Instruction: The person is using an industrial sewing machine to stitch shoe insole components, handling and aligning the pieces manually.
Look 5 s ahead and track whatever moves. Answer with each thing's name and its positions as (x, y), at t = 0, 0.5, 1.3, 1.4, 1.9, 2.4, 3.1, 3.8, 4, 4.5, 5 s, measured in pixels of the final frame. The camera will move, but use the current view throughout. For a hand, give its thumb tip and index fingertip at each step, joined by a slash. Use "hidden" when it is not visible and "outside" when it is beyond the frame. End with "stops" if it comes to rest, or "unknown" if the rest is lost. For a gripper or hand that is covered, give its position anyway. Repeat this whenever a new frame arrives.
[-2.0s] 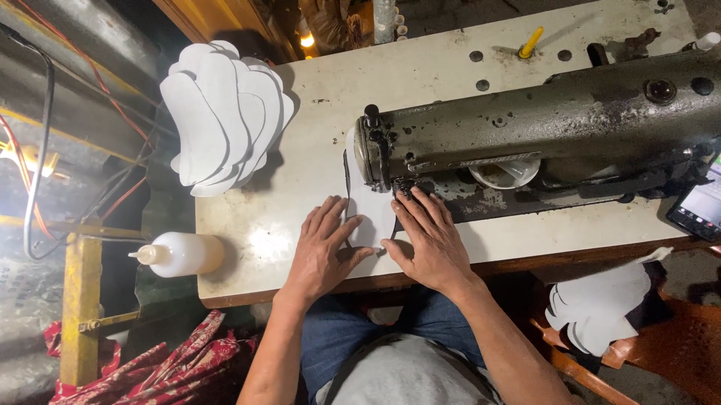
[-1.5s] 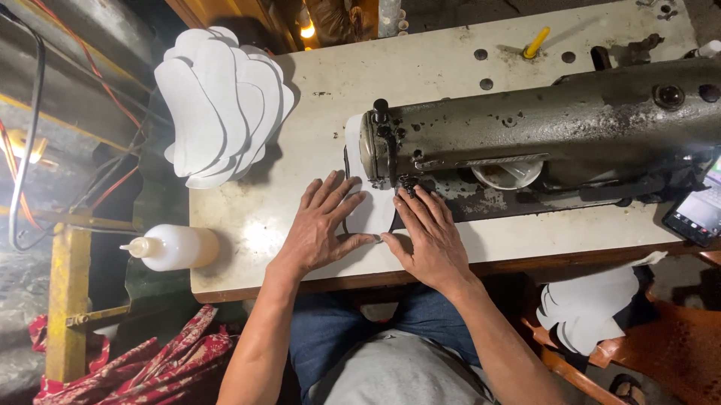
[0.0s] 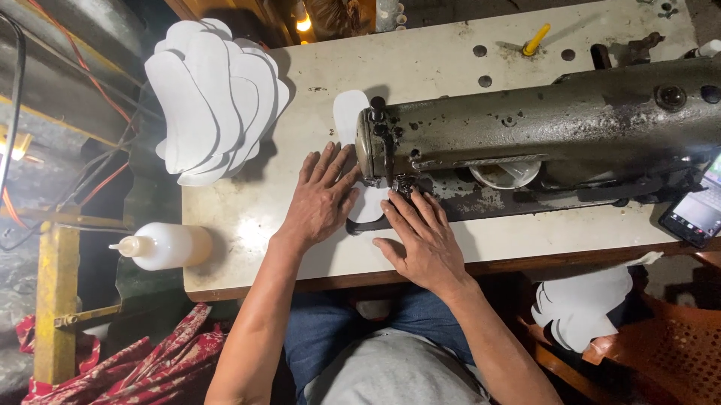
white fabric insole: (355, 158) (354, 154) (348, 145) (344, 142) (332, 132) (321, 173) (333, 206) (376, 234) (377, 233) (377, 224) (377, 216)
left hand: (358, 191)/(362, 165) (357, 183)/(361, 155) (362, 189)/(363, 164) (360, 192)/(355, 173) (364, 197)/(361, 171) (357, 205)/(349, 182) (360, 245)/(353, 219) (406, 311)/(403, 285) (406, 304)/(402, 280) (405, 295)/(389, 254) (402, 288)/(386, 246)
right hand: (375, 240)/(382, 205) (376, 239)/(380, 206) (375, 240)/(381, 202) (374, 241)/(379, 202) (385, 243)/(392, 198) (391, 245)/(395, 199) (378, 242)/(392, 196) (390, 229)/(394, 197) stops

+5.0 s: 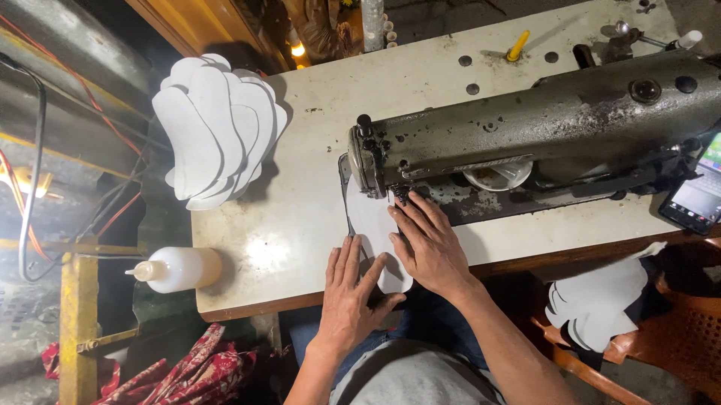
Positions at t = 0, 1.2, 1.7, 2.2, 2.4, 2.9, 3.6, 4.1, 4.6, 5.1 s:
white fabric insole: (374, 226) (372, 212) (366, 217) (360, 220) (374, 210) (370, 208) (363, 197) (356, 188) (353, 174) (353, 163)
white fabric insole: (599, 289) (599, 289) (622, 304) (615, 305) (604, 296) (597, 300) outside (422, 280) (413, 314) (393, 297)
left hand: (404, 295)/(385, 254) (384, 278)/(373, 244) unknown
right hand: (392, 236)/(389, 208) (494, 310)/(499, 329) (569, 284)/(573, 283) (566, 285)/(591, 295) (560, 283)/(593, 295) (593, 302)/(594, 306) outside (469, 292)/(472, 276) (430, 304)/(430, 288) (404, 262)/(396, 259)

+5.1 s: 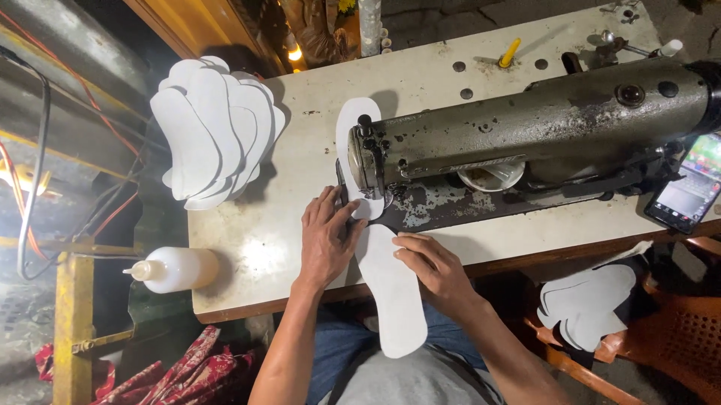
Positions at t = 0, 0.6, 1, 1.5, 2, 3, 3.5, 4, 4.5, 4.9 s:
white fabric insole: (349, 161) (347, 148) (350, 132) (349, 123) (330, 128) (220, 129) (229, 135) stops
white fabric insole: (391, 290) (388, 271) (384, 262) (406, 268) (431, 257) (380, 243) (376, 233) (379, 229) (383, 224) (396, 230)
left hand: (365, 223)/(359, 203) (361, 217)/(357, 200) (357, 214)/(355, 196) (347, 193)/(336, 146) (324, 162)/(305, 133) (226, 148)/(193, 126) (392, 285)/(379, 247) (391, 296)/(380, 263) (386, 293)/(379, 269) (384, 291)/(373, 253)
right hand: (401, 257)/(394, 254) (397, 247)/(393, 242) (397, 243)/(388, 237) (405, 252)/(390, 234) (410, 254)/(398, 234) (396, 252)/(382, 232) (398, 244)/(384, 224) (401, 240)/(389, 224) (401, 242)/(390, 224) (397, 247)/(392, 227)

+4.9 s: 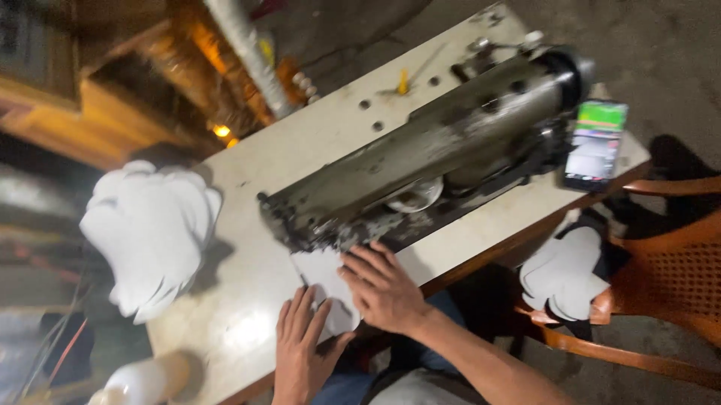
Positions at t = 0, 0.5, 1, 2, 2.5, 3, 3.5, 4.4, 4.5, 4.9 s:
white fabric insole: (324, 281) (322, 274) (321, 269) (318, 263) (316, 258) (313, 251) (306, 243) (278, 220) (273, 221) (257, 231)
left hand: (351, 334)/(330, 300) (347, 325)/(325, 291) (344, 315)/(324, 285) (342, 299)/(317, 271) (338, 292)/(312, 265) (336, 285)/(309, 256) (333, 277)/(305, 243) (324, 266)/(300, 237) (323, 266)/(299, 236) (319, 269)/(292, 243)
right hand: (347, 288)/(337, 271) (345, 290)/(338, 271) (343, 290)/(336, 271) (336, 298)/(334, 281) (336, 301)/(333, 282) (335, 302)/(331, 278) (332, 306)/(327, 272) (316, 309)/(319, 262) stops

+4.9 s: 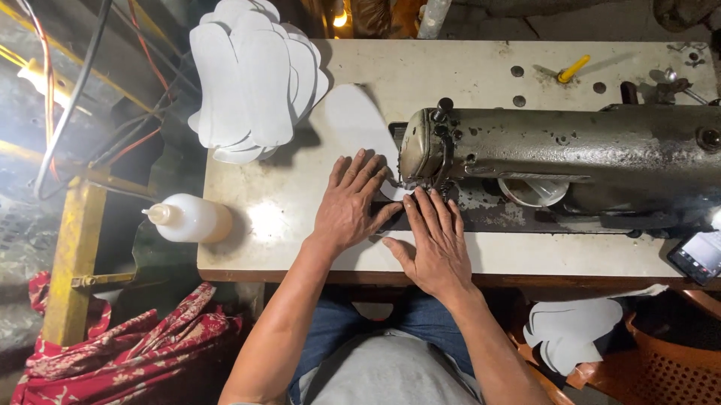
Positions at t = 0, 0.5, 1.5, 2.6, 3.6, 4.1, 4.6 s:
white fabric insole: (366, 138) (342, 206) (395, 228) (396, 208) (395, 196) (394, 184) (390, 174)
left hand: (404, 207)/(388, 168) (388, 227)/(387, 203) (408, 283)/(402, 254) (416, 276)/(398, 231) (413, 255)/(396, 219) (409, 246)/(394, 211) (404, 236)/(389, 205)
right hand: (384, 240)/(406, 198) (398, 233)/(404, 200) (415, 231)/(412, 205) stops

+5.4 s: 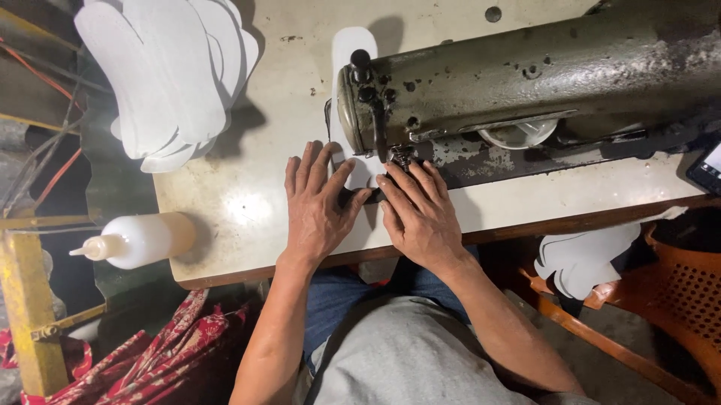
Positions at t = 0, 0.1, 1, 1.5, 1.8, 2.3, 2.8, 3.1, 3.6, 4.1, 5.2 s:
white fabric insole: (347, 118) (345, 116) (325, 36) (320, 29) (318, 29) (173, 55) (174, 80) stops
white fabric insole: (589, 245) (589, 245) (589, 245) (577, 244) (565, 242) (551, 243) (597, 294) (490, 347) (399, 255) (379, 223) (380, 214)
left hand: (372, 191)/(353, 162) (371, 189)/(353, 160) (353, 157)/(351, 166) (319, 119)/(318, 112) (300, 104)/(299, 87) (175, 92)/(137, 65) (338, 232)/(328, 203) (447, 323)/(466, 297) (367, 239)/(386, 228) (350, 208)/(377, 190) (373, 243)/(373, 218)
right hand: (383, 200)/(376, 179) (384, 200)/(377, 179) (501, 278)/(493, 275) (553, 248)/(576, 247) (543, 252)/(564, 250) (534, 262)/(543, 261) (636, 296)/(637, 286) (560, 388)/(543, 369) (427, 315)/(413, 281) (420, 258)/(381, 253) (408, 254)/(390, 242)

